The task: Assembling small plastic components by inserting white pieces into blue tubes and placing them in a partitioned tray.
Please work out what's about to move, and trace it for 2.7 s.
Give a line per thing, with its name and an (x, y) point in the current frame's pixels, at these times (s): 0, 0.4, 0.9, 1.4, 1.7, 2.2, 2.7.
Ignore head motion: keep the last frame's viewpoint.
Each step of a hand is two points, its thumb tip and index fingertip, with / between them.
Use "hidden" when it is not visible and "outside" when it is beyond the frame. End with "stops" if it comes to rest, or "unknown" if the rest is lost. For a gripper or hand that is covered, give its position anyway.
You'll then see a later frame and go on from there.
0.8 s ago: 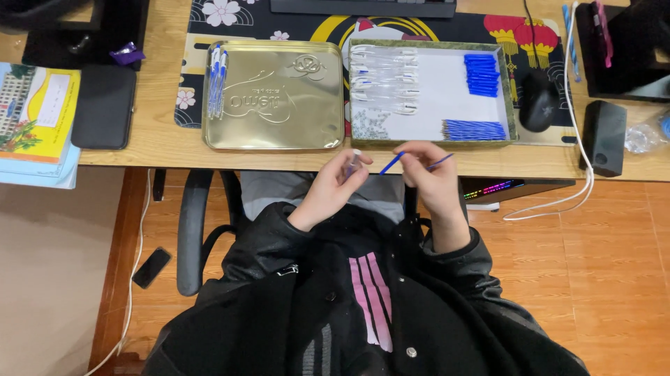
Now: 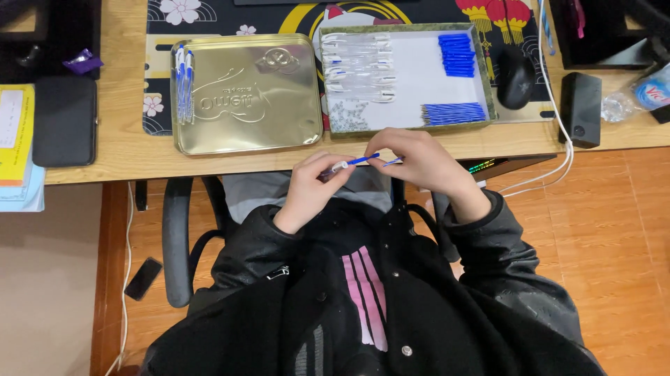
clear pen barrel with white clip: (335, 168) (326, 162) (333, 161) (326, 178) (322, 188) (372, 174) (372, 144)
blue plastic tube: (362, 160) hidden hidden hidden hidden (363, 180) (370, 150)
thin blue pen refill: (395, 162) (446, 56) (469, 32) (409, 124) (363, 196) (426, 149) (404, 149)
left hand: (352, 167)/(355, 157) (340, 158)/(347, 151) (347, 158)/(353, 159) (331, 173)/(340, 189) (309, 178)/(333, 172) (345, 204)/(353, 178) (360, 180)/(365, 180)
right hand: (369, 159)/(364, 152) (439, 64)/(441, 55) (466, 38)/(471, 27) (397, 121)/(386, 121) (338, 198)/(331, 193) (390, 162)/(385, 158) (366, 157)/(361, 153)

